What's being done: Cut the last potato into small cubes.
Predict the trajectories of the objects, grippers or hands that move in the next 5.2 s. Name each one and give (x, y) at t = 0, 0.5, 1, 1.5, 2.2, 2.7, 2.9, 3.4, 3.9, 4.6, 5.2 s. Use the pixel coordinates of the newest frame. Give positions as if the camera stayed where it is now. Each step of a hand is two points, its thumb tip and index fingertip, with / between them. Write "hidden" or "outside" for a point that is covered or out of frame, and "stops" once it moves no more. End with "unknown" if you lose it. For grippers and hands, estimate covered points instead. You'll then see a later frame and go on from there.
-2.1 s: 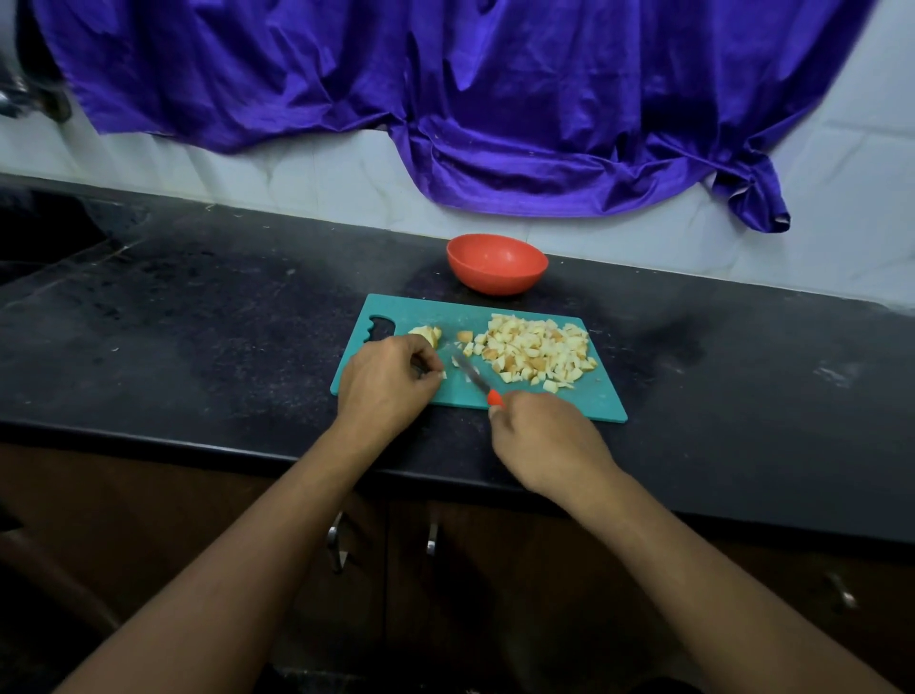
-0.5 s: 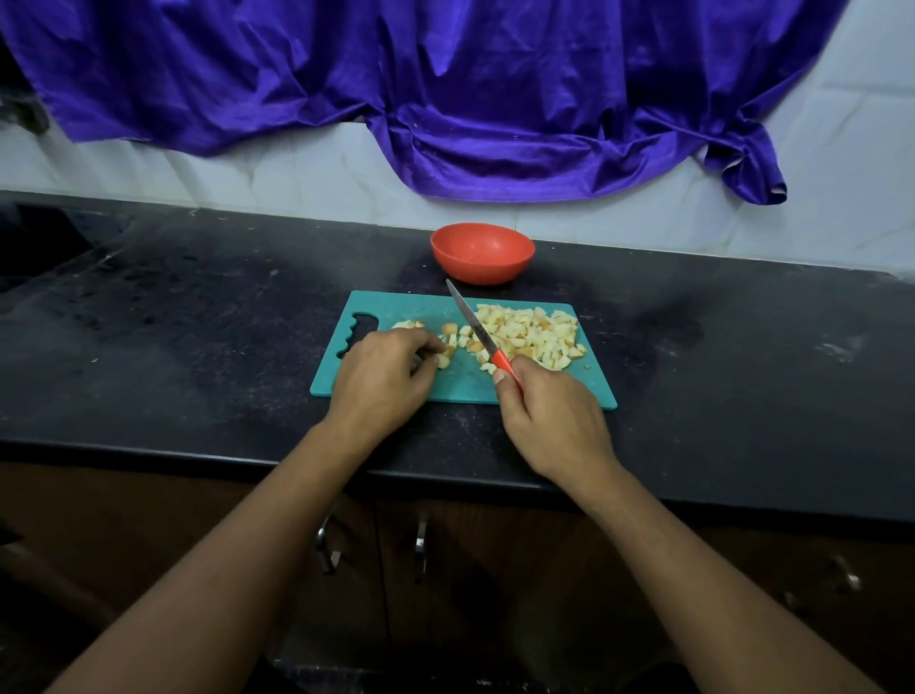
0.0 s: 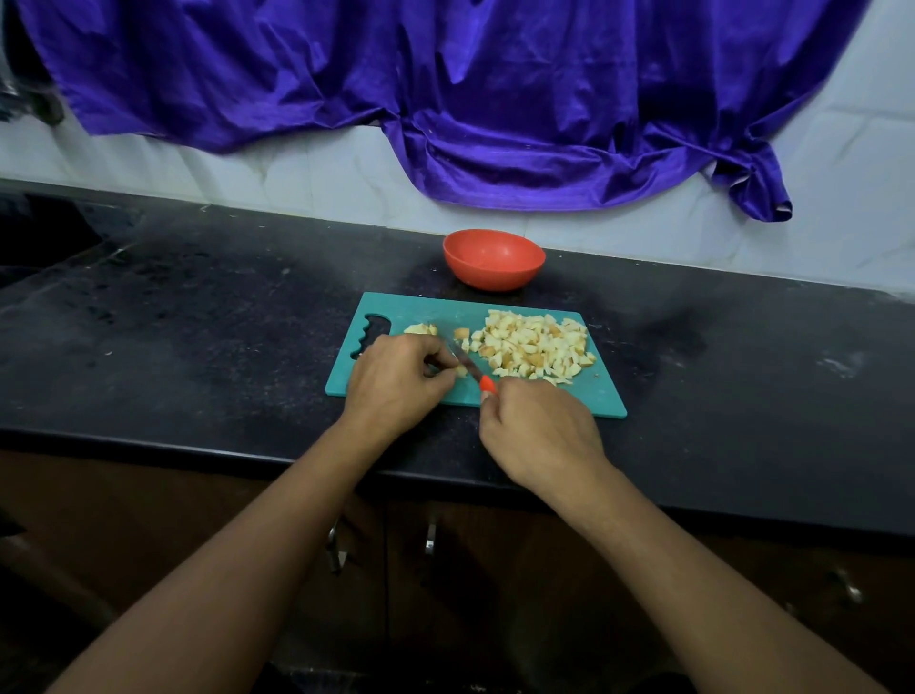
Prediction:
knife with orange-red handle: (480, 376) (469, 371) (492, 382) (492, 374) (485, 373) (499, 368) (496, 373) (490, 384) (526, 348) (563, 334) (572, 331)
left hand: (453, 368)/(455, 363) (451, 372)/(453, 368) (448, 371)/(451, 371) (464, 355)/(457, 338) (456, 353)/(454, 353) (466, 359)/(463, 348) (485, 369)/(476, 362) (476, 377)/(465, 369) (447, 352)/(454, 336) (485, 383)/(459, 344) (494, 340)/(490, 314)
right hand: (480, 386)/(494, 407) (468, 383)/(484, 397) (490, 394)/(502, 420) (491, 387)/(502, 408) (485, 389)/(500, 403) (503, 379)/(512, 404) (496, 383)/(509, 413) (490, 405)/(504, 403) (525, 362)/(534, 397) (558, 351)/(553, 388) (568, 348)/(558, 383)

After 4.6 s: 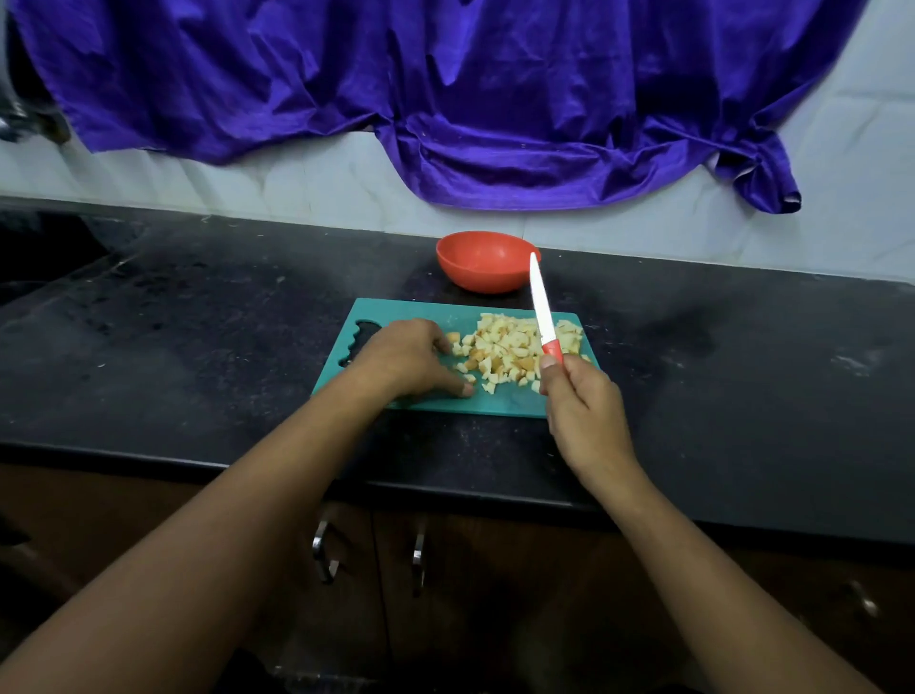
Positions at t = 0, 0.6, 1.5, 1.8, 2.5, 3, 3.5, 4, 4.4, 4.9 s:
knife with orange-red handle: (549, 338) (559, 334) (547, 339) (546, 340) (541, 341) (539, 343) (486, 374) (453, 382) (456, 388) (455, 391)
left hand: (473, 389)/(448, 349) (485, 345)/(481, 317) (424, 354)/(424, 334) (432, 359)/(432, 348) (422, 363)/(417, 344) (449, 374)/(442, 365) (444, 382)/(443, 376) (437, 381)/(443, 377) (440, 379)/(441, 374) (434, 381)/(435, 371)
right hand: (544, 356)/(540, 393) (555, 352)/(545, 388) (544, 354)/(537, 392) (542, 354)/(536, 392) (537, 355)/(533, 395) (535, 358)/(532, 395) (494, 391)/(478, 345) (467, 418)/(456, 362) stops

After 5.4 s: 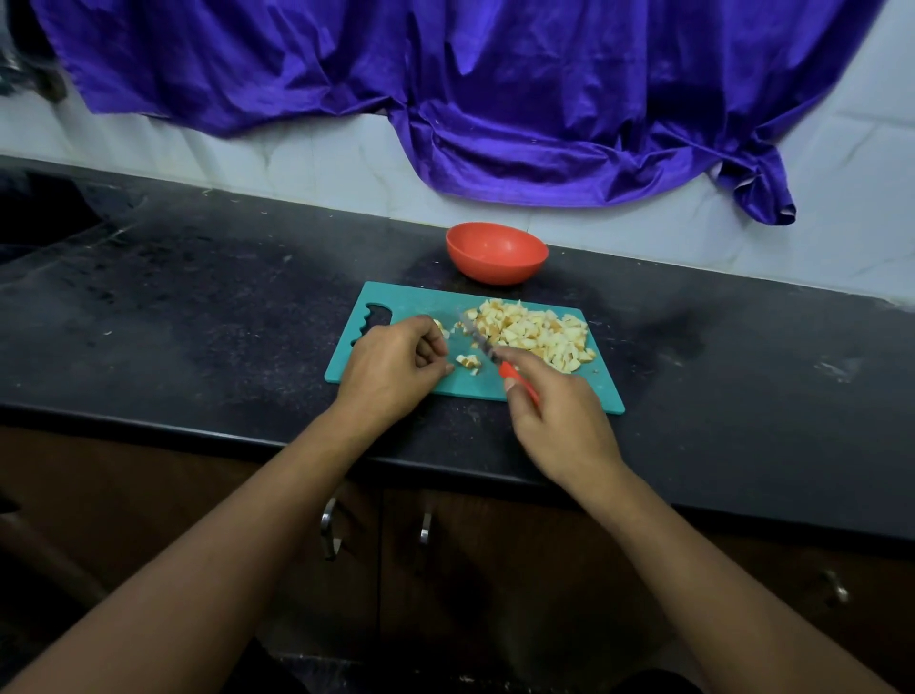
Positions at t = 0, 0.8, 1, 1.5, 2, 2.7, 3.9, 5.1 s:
knife with orange-red handle: (500, 362) (527, 349) (526, 350) (525, 350) (514, 357) (514, 358) (516, 355) (484, 374)
bunch of potato strips: (439, 328) (439, 328) (439, 328) (445, 342) (443, 363) (454, 334) (461, 328) (441, 350)
left hand: (449, 367)/(443, 355) (437, 314)/(434, 304) (447, 325)/(434, 307) (452, 351)/(445, 338) (446, 369)/(442, 343) (438, 337)/(440, 322) (459, 338)/(466, 319) (449, 358)/(449, 317)
right hand: (508, 378)/(493, 340) (534, 364)/(528, 329) (534, 365)/(527, 331) (531, 364)/(525, 332) (522, 372)/(511, 338) (520, 373)/(509, 338) (522, 371)/(512, 337) (494, 390)/(480, 351)

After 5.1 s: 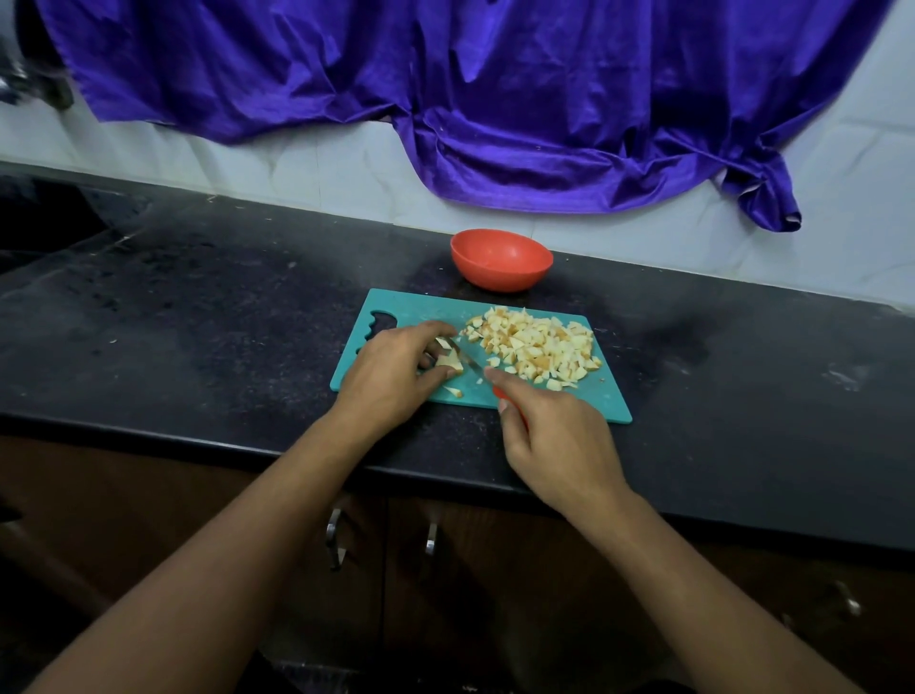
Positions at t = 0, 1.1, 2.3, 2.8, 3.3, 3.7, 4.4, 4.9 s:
knife with orange-red handle: (490, 384) (501, 379) (507, 376) (501, 381) (493, 380) (475, 380) (474, 378) (482, 378)
left hand: (455, 366)/(455, 325) (444, 356)/(450, 346) (462, 385)/(451, 353) (468, 373)/(453, 353) (459, 371)/(451, 354) (458, 371)/(453, 357) (453, 369)/(450, 359) (450, 371)/(448, 357)
right hand: (501, 400)/(487, 360) (510, 391)/(498, 355) (516, 392)/(507, 356) (511, 394)/(501, 357) (500, 387)/(489, 353) (482, 382)/(469, 351) (488, 407)/(478, 357) (485, 384)/(477, 346)

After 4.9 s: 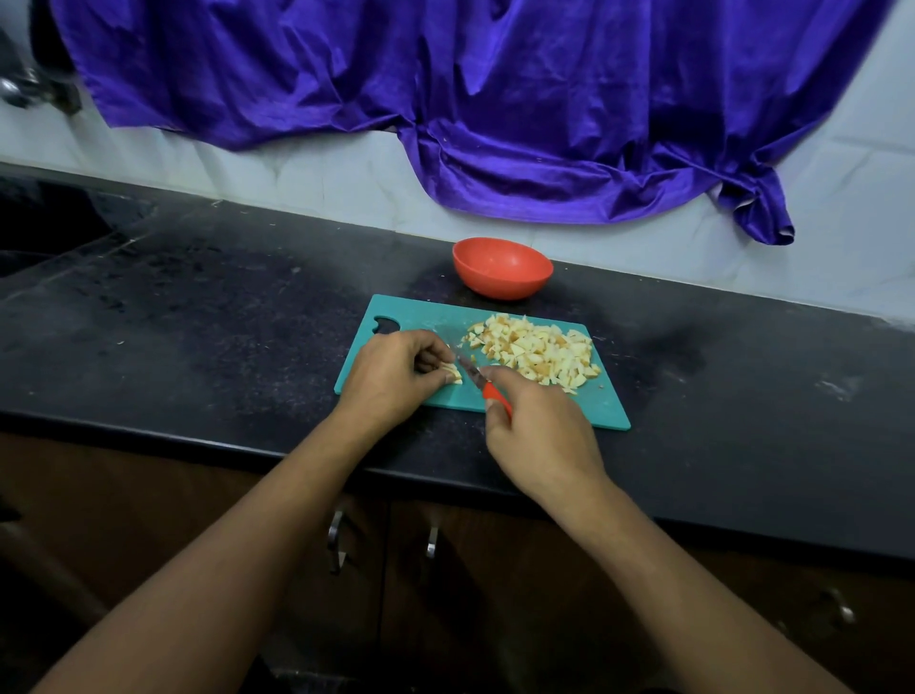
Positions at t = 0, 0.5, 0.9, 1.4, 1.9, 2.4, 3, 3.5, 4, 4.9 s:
knife with orange-red handle: (485, 384) (462, 381) (486, 378) (472, 387) (454, 383) (492, 378) (519, 376) stops
bunch of potato strips: (450, 372) (449, 376) (444, 374) (444, 373) (442, 373) (443, 377) hidden hidden (454, 346) (444, 364)
left hand: (452, 377)/(450, 363) (450, 373)/(451, 367) (446, 372)/(448, 362) (443, 375)/(442, 366) (440, 371)/(444, 363) (443, 375)/(441, 369) (480, 363)/(490, 354) (477, 352)/(478, 344) (469, 351)/(471, 348) (453, 367)/(450, 346)
right hand: (488, 389)/(479, 352) (472, 403)/(464, 359) (495, 401)/(486, 361) (477, 389)/(468, 356) (463, 404)/(457, 364) (506, 406)/(497, 363) (525, 389)/(517, 352) (527, 386)/(523, 348) (526, 388)/(521, 350) (525, 389)/(517, 354)

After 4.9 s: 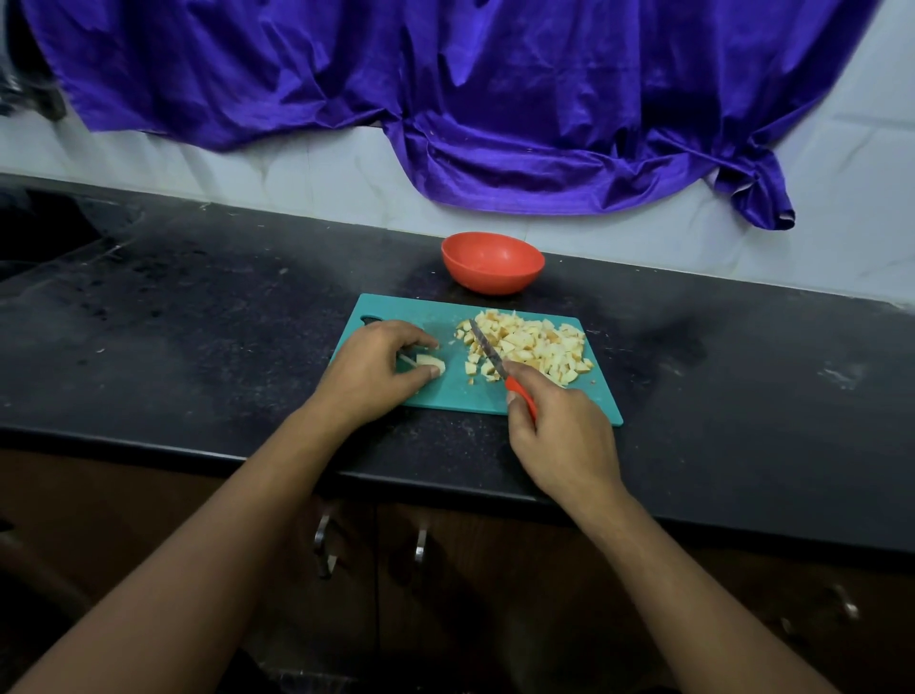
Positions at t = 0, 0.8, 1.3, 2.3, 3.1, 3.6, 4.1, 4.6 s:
knife with orange-red handle: (506, 376) (444, 373) (471, 377) (470, 377) (446, 374) (470, 378) (444, 387) (481, 373)
bunch of potato strips: (429, 363) (430, 365) (424, 365) (420, 370) (405, 376) stops
left hand: (439, 366)/(436, 344) (429, 366)/(427, 366) (433, 365)/(426, 354) (426, 367)/(423, 360) (367, 339)/(399, 321) (387, 349)/(407, 336) (378, 340)/(398, 335) (379, 338)/(399, 335)
right hand: (511, 387)/(504, 351) (449, 379)/(441, 342) (475, 383)/(469, 348) (476, 388)/(470, 353) (453, 387)/(442, 349) (476, 390)/(465, 351) (449, 392)/(441, 357) (491, 381)/(482, 355)

